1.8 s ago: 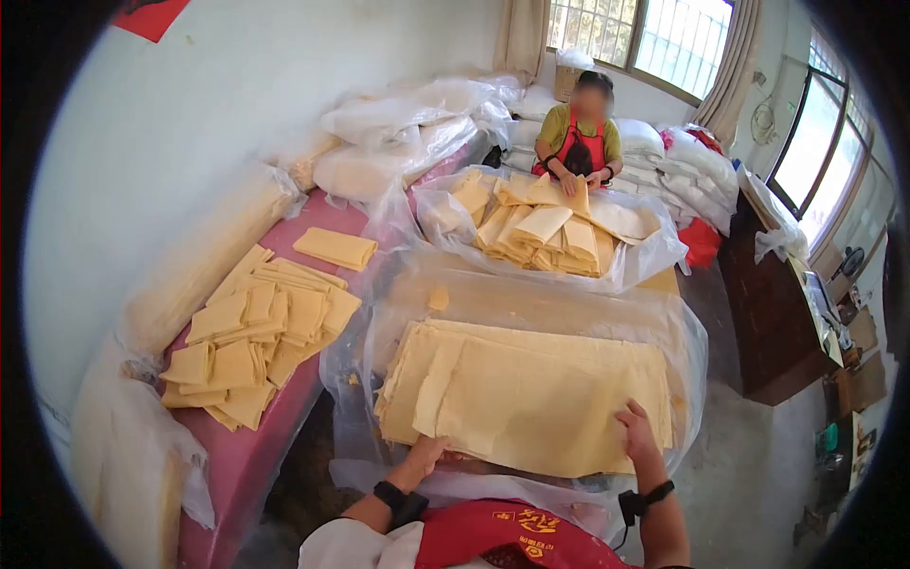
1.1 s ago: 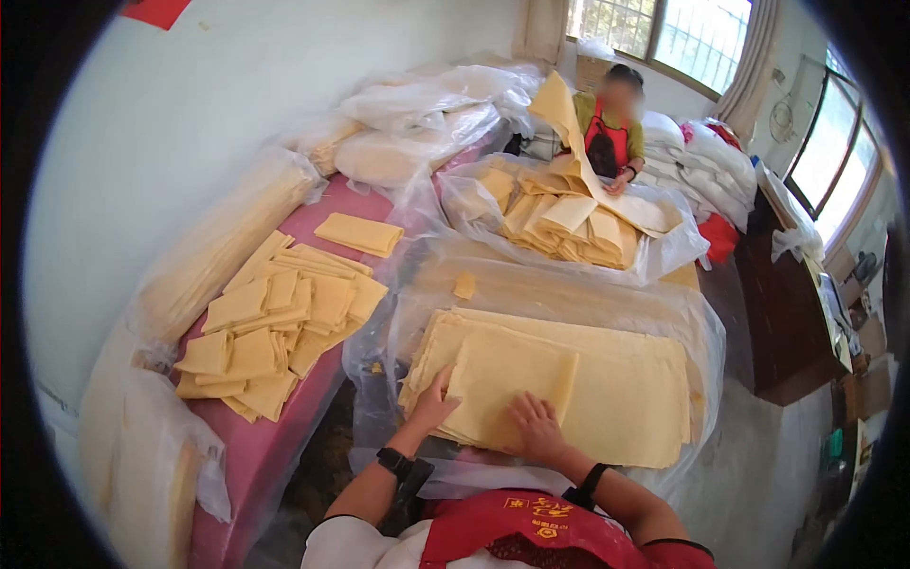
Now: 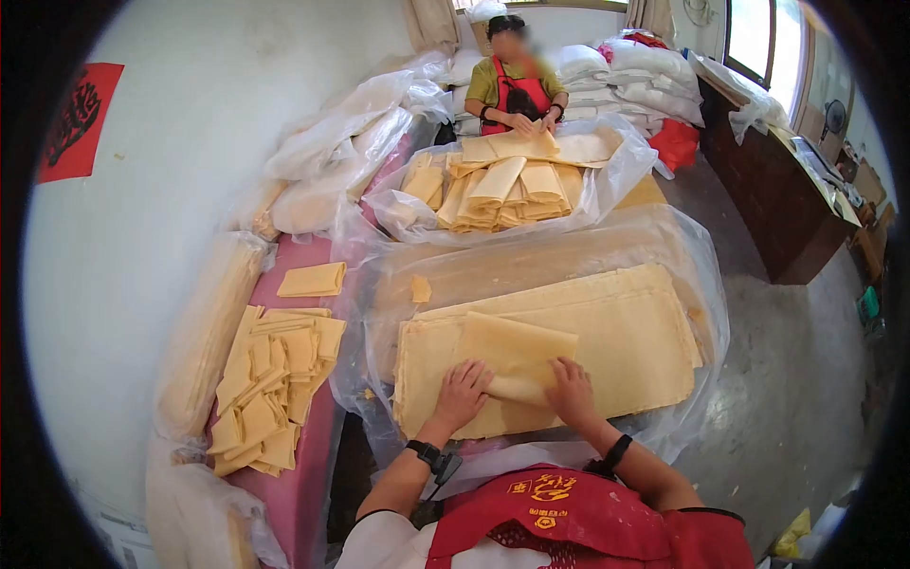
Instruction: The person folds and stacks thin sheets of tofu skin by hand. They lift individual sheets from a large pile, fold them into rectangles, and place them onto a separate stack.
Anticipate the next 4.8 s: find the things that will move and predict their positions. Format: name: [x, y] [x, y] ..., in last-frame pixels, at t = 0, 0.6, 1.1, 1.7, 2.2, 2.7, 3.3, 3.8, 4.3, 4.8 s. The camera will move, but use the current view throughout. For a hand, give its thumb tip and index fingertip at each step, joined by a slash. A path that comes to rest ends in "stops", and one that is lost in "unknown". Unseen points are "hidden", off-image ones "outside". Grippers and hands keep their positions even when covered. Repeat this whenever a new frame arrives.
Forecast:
pale yellow tofu skin sheet: [518, 358] [513, 378] [504, 373] [463, 317] [307, 279] stops
left hand: [485, 397]/[491, 373] [475, 371]/[469, 364] [509, 383]/[504, 355] [435, 344]/[430, 342] [408, 370]/[400, 362] [414, 410]/[400, 400] [429, 379]/[429, 371] [441, 400]/[416, 387] [432, 403]/[417, 392] [402, 413]/[390, 402]
right hand: [548, 386]/[555, 367] [546, 359]/[554, 358] [512, 393]/[509, 365] [565, 372]/[568, 344] [557, 389]/[554, 362] [533, 412]/[522, 387] [447, 421]/[444, 391] [444, 390]/[441, 400] [437, 400]/[439, 401] [474, 364]/[473, 371]

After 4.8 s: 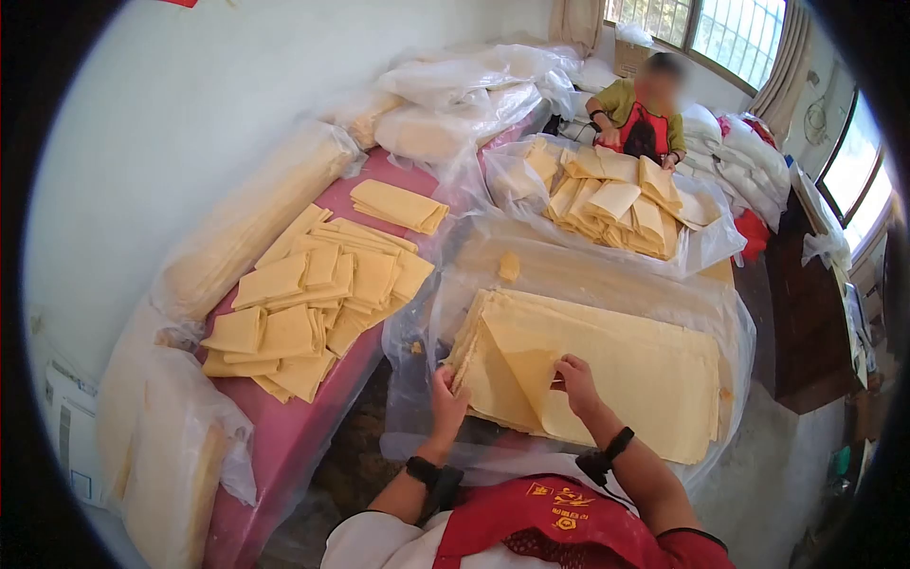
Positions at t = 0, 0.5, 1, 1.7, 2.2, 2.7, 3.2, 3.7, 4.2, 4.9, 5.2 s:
pale yellow tofu skin sheet: [597, 373] [600, 370] [606, 373] [641, 370] [644, 377] [683, 355] [668, 356] [621, 371] [603, 377] [557, 366] [577, 326]
left hand: [463, 384]/[453, 369] [508, 377]/[500, 375] [484, 384]/[485, 364] [574, 418]/[575, 404] [564, 363]/[578, 363] [693, 317]/[699, 318] [567, 310]/[568, 290] [495, 377]/[506, 373] [515, 378]/[517, 368] [506, 377]/[509, 372] [575, 305]/[577, 304]
right hand: [558, 363]/[556, 370] [523, 374]/[524, 376] [557, 375]/[552, 378] [610, 378]/[595, 366] [655, 411]/[663, 392] [701, 398]/[709, 387] [731, 394]/[739, 382] [689, 417]/[680, 416] [662, 396]/[669, 375] [531, 419]/[533, 389] [578, 407]/[590, 370]

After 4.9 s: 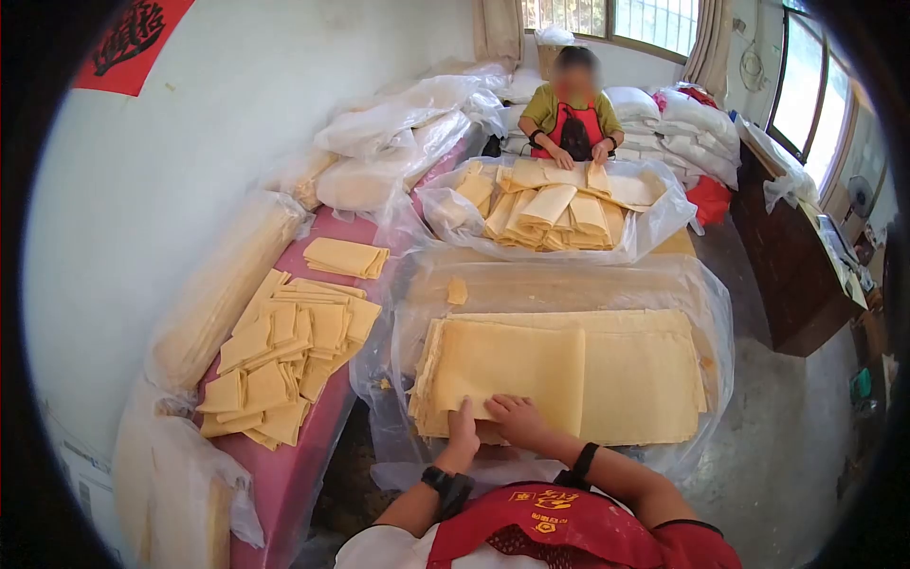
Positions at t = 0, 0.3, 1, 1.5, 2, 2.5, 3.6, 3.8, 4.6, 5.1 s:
pale yellow tofu skin sheet: [512, 376] [510, 333] [545, 372] [546, 372] [543, 396] [542, 387] [338, 263] stops
pale yellow tofu skin sheet: hidden hidden hidden hidden hidden hidden [556, 377] [556, 377] [572, 375] [577, 372]
left hand: [463, 395]/[468, 390] [494, 316]/[502, 314] [501, 415]/[505, 402] [517, 412]/[526, 388] [508, 387]/[507, 384] [544, 392]/[553, 366] [442, 361]/[433, 355] [442, 396]/[431, 384] [469, 389]/[468, 388] [494, 380]/[505, 379]
right hand: [496, 430]/[491, 402] [540, 410]/[546, 373] [603, 412]/[603, 405] [597, 393]/[604, 388] [590, 391]/[597, 390] [580, 376]/[586, 362] [594, 394]/[600, 371] [618, 365]/[627, 345] [512, 435]/[510, 412] [540, 387]/[537, 387]

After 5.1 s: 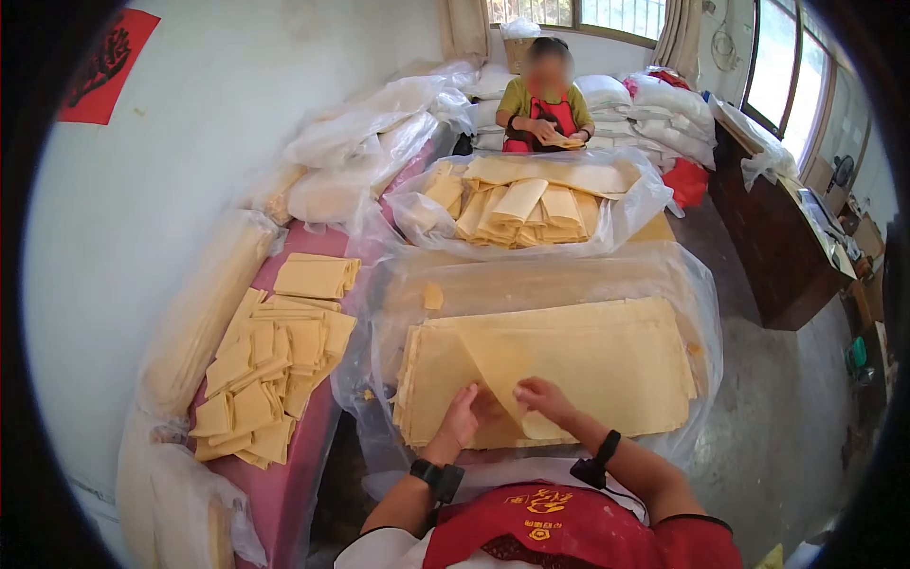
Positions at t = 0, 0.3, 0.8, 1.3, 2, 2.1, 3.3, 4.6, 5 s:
pale yellow tofu skin sheet: [557, 370] [561, 366] [565, 369] [588, 358] [593, 347] [609, 324] [542, 381] [542, 375] [513, 379]
left hand: [473, 385]/[484, 382] [486, 394]/[493, 385] [505, 394]/[528, 391] [507, 333]/[529, 327] [484, 329]/[503, 323] [487, 310]/[506, 302] [397, 399]/[410, 393] [556, 437]/[570, 401] [506, 439]/[513, 403]
right hand: [520, 388]/[518, 388] [532, 392]/[534, 379] [519, 417]/[511, 391] [666, 393]/[654, 386] [702, 342]/[693, 338] [713, 316]/[706, 310] [649, 391]/[651, 369] [604, 397]/[610, 398] [577, 410]/[586, 411]

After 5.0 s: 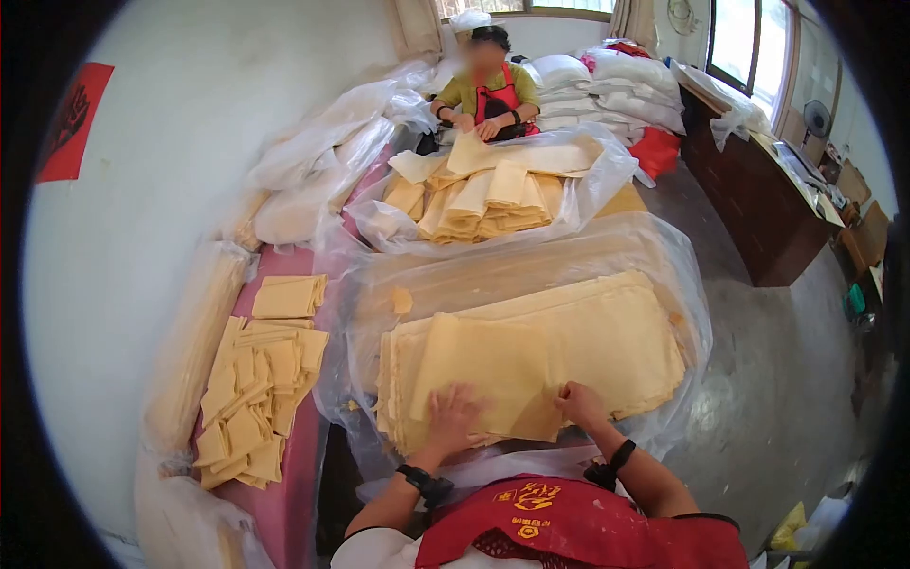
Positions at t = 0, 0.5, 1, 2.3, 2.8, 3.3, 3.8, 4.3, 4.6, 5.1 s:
pale yellow tofu skin sheet: [486, 374] [479, 370] [465, 384] [495, 401] [451, 341] [274, 302] stops
left hand: [486, 435]/[488, 399] [515, 440]/[517, 406] [443, 428]/[451, 423] [464, 412]/[464, 392] [416, 374]/[411, 368] [389, 377]/[384, 373] [409, 428]/[400, 419] [403, 438]/[394, 428] [401, 441]/[398, 435] [404, 437]/[399, 426]
right hand: [556, 398]/[566, 398] [546, 396]/[546, 374] [501, 413]/[482, 394] [515, 383]/[518, 376] [516, 352]/[511, 336] [537, 391]/[534, 369] [529, 386]/[527, 365] [452, 445]/[441, 424] [430, 450]/[421, 422] [430, 420]/[437, 421]

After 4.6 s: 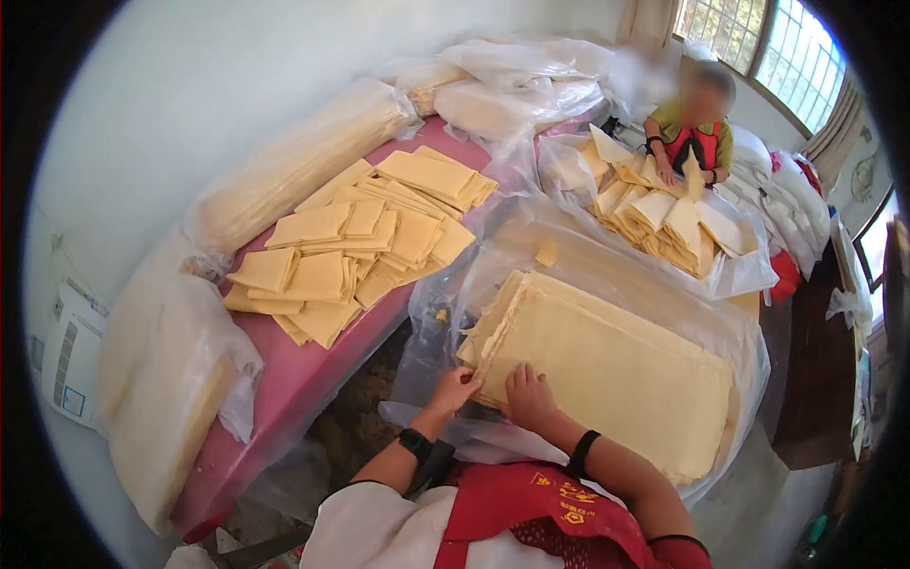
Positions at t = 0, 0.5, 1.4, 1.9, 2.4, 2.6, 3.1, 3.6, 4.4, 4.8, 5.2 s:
pale yellow tofu skin sheet: [604, 370] [613, 371] [615, 376] [614, 375] [623, 379] [622, 376] [620, 379] [636, 378] [658, 407] [681, 405] [686, 399]
left hand: [480, 380]/[476, 372] [490, 380]/[490, 366] [508, 380]/[503, 374] [488, 363]/[481, 358] [545, 369]/[537, 364] [524, 371]/[519, 368] [519, 375]/[524, 357] [542, 379]/[549, 355] [628, 415]/[617, 399] [656, 407]/[655, 402] [614, 414]/[629, 387]
right hand: [504, 405]/[515, 375] [530, 380]/[531, 384] [517, 381]/[522, 378] [579, 360]/[578, 365] [555, 364]/[551, 368] [558, 362]/[555, 366] [558, 359]/[554, 363] [688, 401]/[675, 397] [684, 464]/[677, 469] [631, 440]/[650, 427] [768, 442]/[759, 439]

